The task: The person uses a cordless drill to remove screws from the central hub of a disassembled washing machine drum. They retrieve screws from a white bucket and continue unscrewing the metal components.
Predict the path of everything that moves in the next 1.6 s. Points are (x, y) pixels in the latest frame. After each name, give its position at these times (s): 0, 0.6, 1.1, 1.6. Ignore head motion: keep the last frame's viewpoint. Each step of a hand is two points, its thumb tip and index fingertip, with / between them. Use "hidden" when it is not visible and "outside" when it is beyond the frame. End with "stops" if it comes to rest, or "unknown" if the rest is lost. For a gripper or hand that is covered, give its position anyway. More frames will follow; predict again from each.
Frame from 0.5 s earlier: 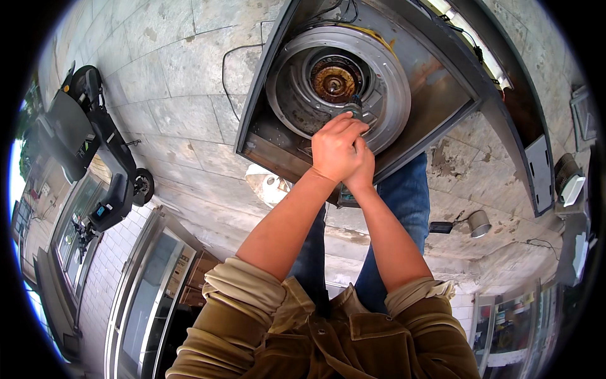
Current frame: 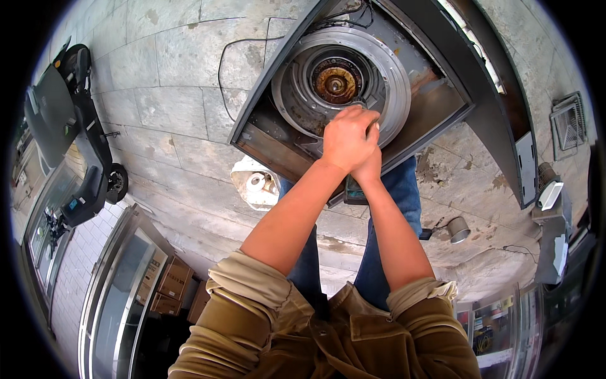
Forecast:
teal and black cordless drill: (356, 159) (314, 227) (348, 270) (399, 260)
left hand: (374, 131)/(376, 117) (304, 272)/(291, 217) (337, 293)/(351, 276) (345, 274)/(355, 262)
right hand: (342, 146)/(353, 134) (296, 259)/(314, 228) (349, 277)/(355, 262) (393, 261)/(398, 258)

